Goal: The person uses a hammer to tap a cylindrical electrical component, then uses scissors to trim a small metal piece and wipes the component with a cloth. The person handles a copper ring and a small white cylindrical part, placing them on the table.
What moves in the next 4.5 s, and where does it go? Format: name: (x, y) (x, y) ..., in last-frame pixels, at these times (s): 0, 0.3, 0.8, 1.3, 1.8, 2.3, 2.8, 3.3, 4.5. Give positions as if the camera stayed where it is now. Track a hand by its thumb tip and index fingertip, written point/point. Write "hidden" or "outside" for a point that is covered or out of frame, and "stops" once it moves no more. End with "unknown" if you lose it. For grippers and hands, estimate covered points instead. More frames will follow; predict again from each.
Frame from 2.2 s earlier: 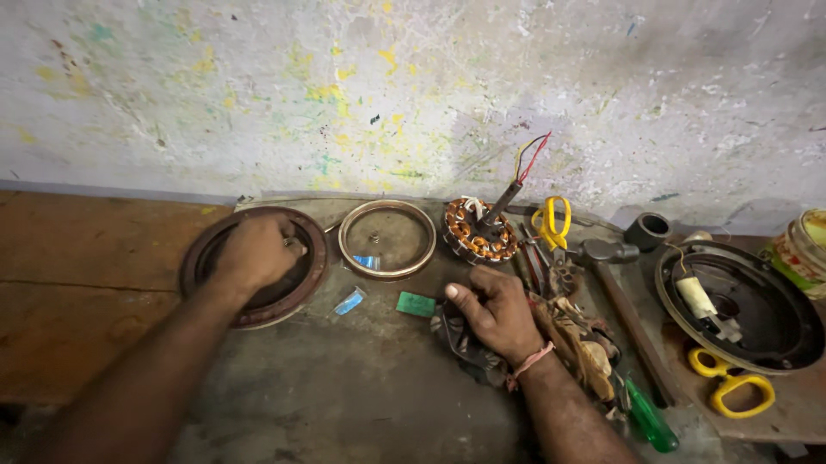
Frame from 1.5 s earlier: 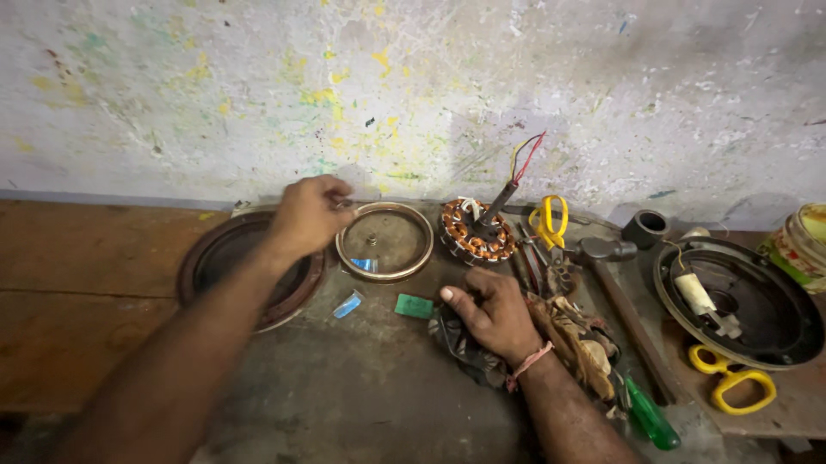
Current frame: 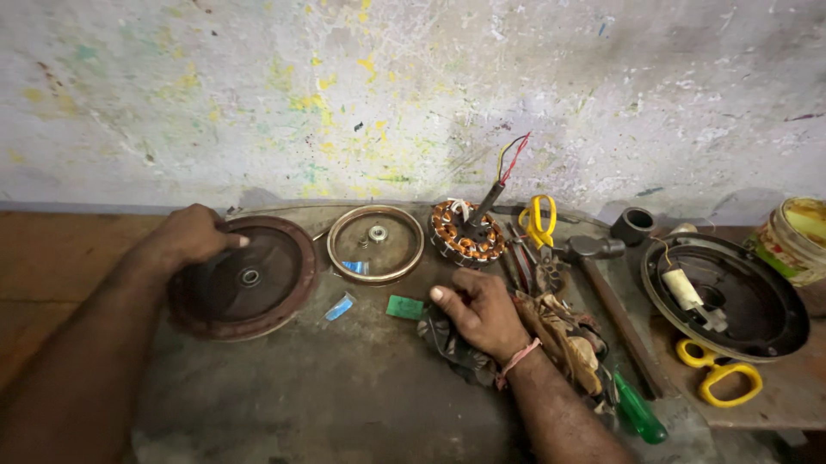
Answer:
round metal fan motor cover: (245, 277) (238, 277) (397, 308) (475, 325) (490, 326) (491, 323) (490, 313) (478, 319) (480, 318)
brown patterned cloth: (539, 343) (546, 349) (523, 335) (547, 368) (578, 366) (569, 356) (570, 349) (546, 338) (557, 354)
left hand: (244, 245)/(217, 237) (234, 235)/(201, 223) (388, 248)/(367, 212) (498, 266)/(457, 234) (536, 251)/(514, 250) (529, 244)/(512, 242) stops
right hand: (435, 293)/(466, 301) (437, 294)/(467, 299) (546, 271)/(546, 263) (545, 346)/(551, 325) (495, 312)/(508, 287) (482, 357)/(479, 330) (472, 336)/(484, 290) (521, 315)/(528, 301) (466, 349)/(483, 302)

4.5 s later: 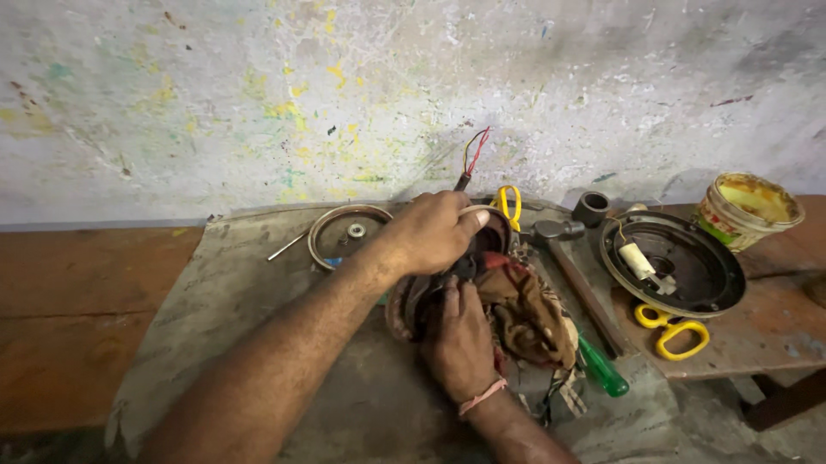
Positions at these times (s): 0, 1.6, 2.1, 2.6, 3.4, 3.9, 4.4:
brown patterned cloth: (516, 312) (538, 309) (536, 312) (599, 254) (616, 253) (628, 264) (628, 264)
left hand: (485, 214)/(466, 218) (500, 213)/(479, 230) (494, 214)/(471, 230) (477, 211)/(463, 230) (463, 214)/(450, 228) (453, 220)/(439, 231) (450, 217)/(436, 233)
right hand: (439, 318)/(450, 274) (457, 285)/(462, 250) (455, 312)/(459, 305) (674, 199)/(658, 192) (607, 194)/(595, 176) (505, 270)/(504, 257) (501, 269)/(504, 263)

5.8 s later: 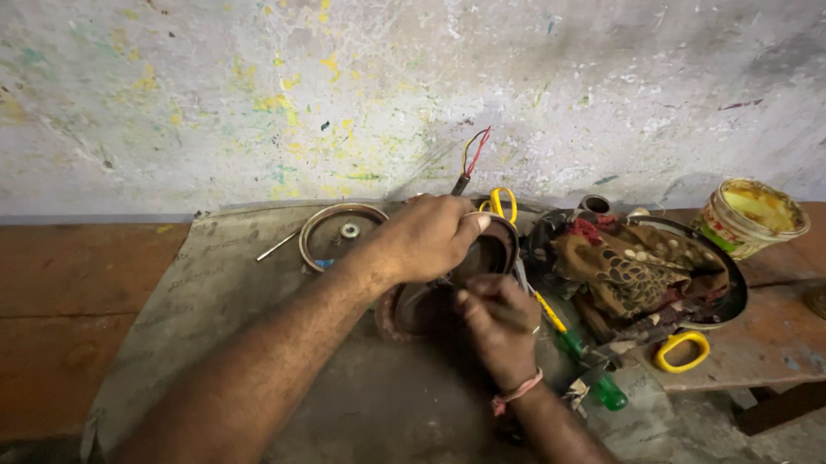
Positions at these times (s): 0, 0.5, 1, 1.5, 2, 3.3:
round metal fan motor cover: (445, 282) (450, 284) (464, 305) (445, 261) (415, 281) (364, 318)
screwdriver with olive-brown handle: (493, 309) (518, 293) (563, 319) (552, 311) (512, 320) hidden
left hand: (487, 219)/(464, 233) (489, 222)/(479, 216) (493, 263)/(483, 231) (471, 269)/(431, 246) (404, 225)/(410, 235) (355, 274)/(342, 261)
right hand: (464, 294)/(472, 288) (495, 297)/(497, 296) (541, 299)/(536, 303) (538, 300)/(538, 283) (521, 311)/(513, 280) (436, 312)/(425, 293)

